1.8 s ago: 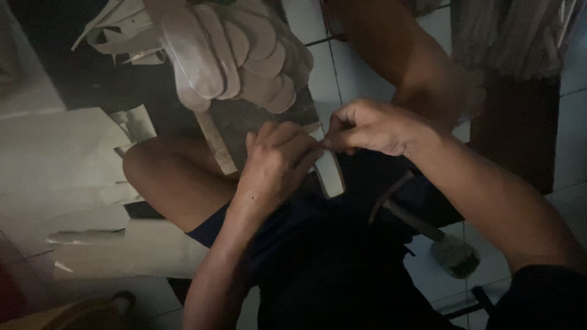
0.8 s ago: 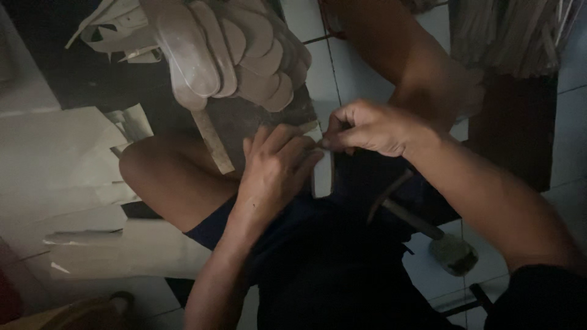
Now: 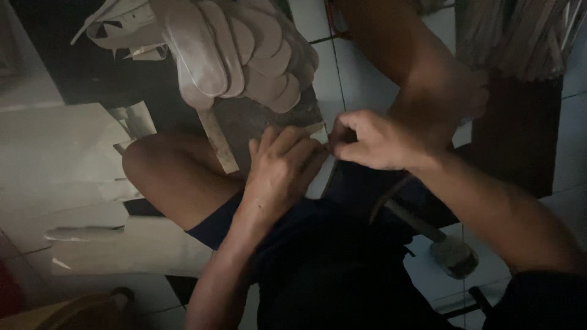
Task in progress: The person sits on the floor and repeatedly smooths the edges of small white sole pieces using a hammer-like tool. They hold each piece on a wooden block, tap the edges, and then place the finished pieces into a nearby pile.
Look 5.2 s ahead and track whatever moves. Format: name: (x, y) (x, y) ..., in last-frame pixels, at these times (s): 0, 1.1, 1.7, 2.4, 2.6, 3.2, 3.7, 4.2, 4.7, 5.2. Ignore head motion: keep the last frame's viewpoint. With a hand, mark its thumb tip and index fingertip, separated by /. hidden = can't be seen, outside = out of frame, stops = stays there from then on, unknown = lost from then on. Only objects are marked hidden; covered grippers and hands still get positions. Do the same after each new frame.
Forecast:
small white and tan sole piece: (321, 171) (320, 170) (321, 168) (321, 164) (318, 162) (316, 162) (320, 160) (326, 153) (322, 151) (317, 152)
cobbler's hammer: (404, 214) (404, 214) (404, 214) (404, 214) (404, 214) (404, 214) (404, 214) (411, 197) (418, 182) (350, 167)
left hand: (321, 158)/(316, 149) (320, 159)/(318, 151) (317, 164)/(318, 150) (306, 171)/(321, 155) (305, 172)/(321, 155) (312, 170)/(311, 152) (312, 176)/(317, 153) (315, 179)/(323, 157) (328, 156)/(298, 154) (319, 151)/(296, 154)
right hand: (338, 151)/(338, 149) (338, 154)/(342, 151) (340, 153)/(341, 149) (330, 153)/(336, 151) (330, 152)/(340, 150) (329, 153)/(344, 150) (330, 148)/(331, 145) (371, 170)/(375, 142) (399, 200)/(406, 195) (347, 174)/(344, 141)

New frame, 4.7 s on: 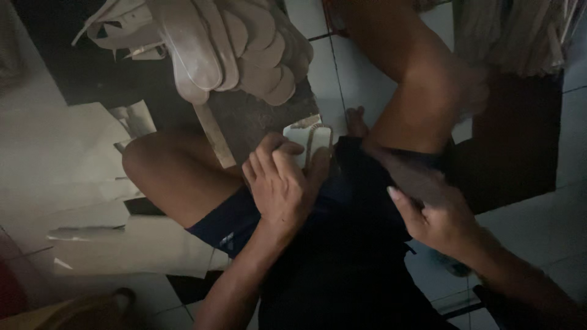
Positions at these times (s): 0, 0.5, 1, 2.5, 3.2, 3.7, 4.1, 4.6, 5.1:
small white and tan sole piece: (317, 148) (312, 149) (314, 149) (315, 146) (320, 150) (421, 162) (435, 143) (422, 135) hidden
cobbler's hammer: (413, 179) (342, 163) (339, 168) (377, 154) (396, 214) (380, 216) stops
left hand: (322, 153)/(293, 151) (314, 149)/(291, 151) (314, 155)/(293, 149) (316, 160)/(311, 153) (317, 168)/(317, 141) (328, 193)/(327, 157) (154, 109)/(128, 78) (170, 114)/(150, 89) (204, 126)/(191, 100)
right hand: (394, 197)/(401, 193) (342, 171)/(338, 138) (335, 174)/(332, 153) (352, 160)/(361, 152) (394, 229)/(399, 215) (416, 181)/(417, 174) (419, 164)/(439, 157) (428, 140)/(448, 137) (465, 122)/(478, 116)

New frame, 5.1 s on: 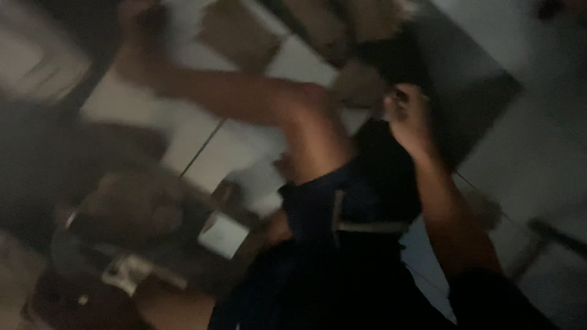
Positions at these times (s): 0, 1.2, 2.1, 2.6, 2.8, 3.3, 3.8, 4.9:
small white and tan sole piece: (124, 273) (229, 234) (245, 224) (250, 216) (256, 210) (254, 219) (263, 220) (265, 220)
left hand: (147, 262)/(122, 253) (223, 241)/(209, 228) (235, 242)/(233, 226) (236, 243)/(235, 227) (241, 237)/(237, 220) (237, 231)/(235, 223) (241, 228)/(230, 222) (240, 227)/(231, 228)
right hand: (387, 97)/(397, 84) (240, 224)/(222, 218) (248, 208)/(242, 194) (247, 192)/(251, 189) (255, 183)/(259, 182) (255, 207)/(254, 198) (262, 206)/(267, 201) (263, 204)/(266, 201)

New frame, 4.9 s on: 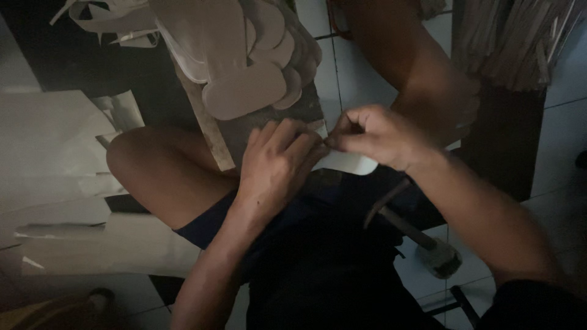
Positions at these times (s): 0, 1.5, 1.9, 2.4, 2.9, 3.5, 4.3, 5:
small white and tan sole piece: (338, 160) (337, 165) (334, 165) (333, 166) (330, 167) (324, 171) (322, 171) (316, 177)

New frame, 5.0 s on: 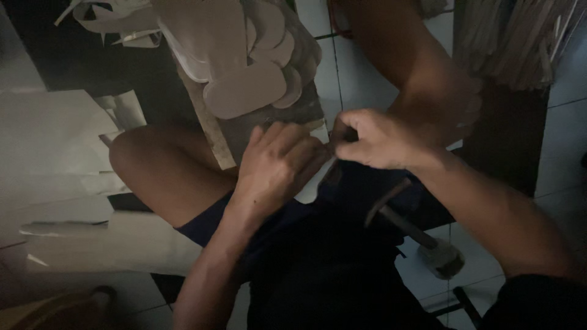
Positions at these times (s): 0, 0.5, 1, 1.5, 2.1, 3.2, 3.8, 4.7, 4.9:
small white and tan sole piece: (316, 176) (316, 173) (320, 166) (321, 161) (320, 159) (326, 153) (337, 142) (337, 152) (334, 154)
left hand: (324, 156)/(317, 147) (321, 158)/(321, 146) (322, 158)/(319, 147) (318, 157)/(319, 148) (314, 165)/(316, 152) (317, 156)/(330, 142) (327, 149)/(339, 134) (322, 152)/(320, 138) (322, 155)/(320, 139)
right hand: (339, 150)/(338, 146) (339, 151)/(339, 148) (339, 151)/(340, 148) (335, 148)/(335, 147) (332, 153)/(339, 151) (335, 125)/(338, 129) (344, 110)/(342, 119) (332, 143)/(335, 144) (335, 146)/(340, 145)

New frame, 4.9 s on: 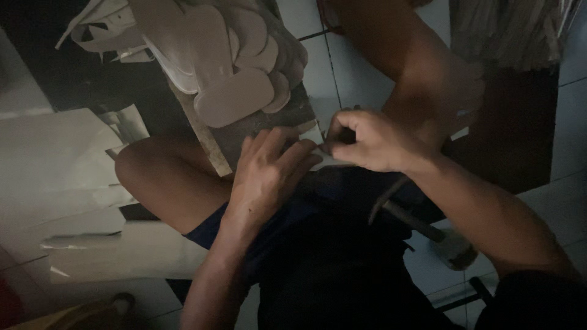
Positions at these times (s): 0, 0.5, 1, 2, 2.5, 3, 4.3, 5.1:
small white and tan sole piece: (327, 159) (326, 161) (327, 161) (329, 163) (331, 163) (329, 165) (326, 170) (321, 174)

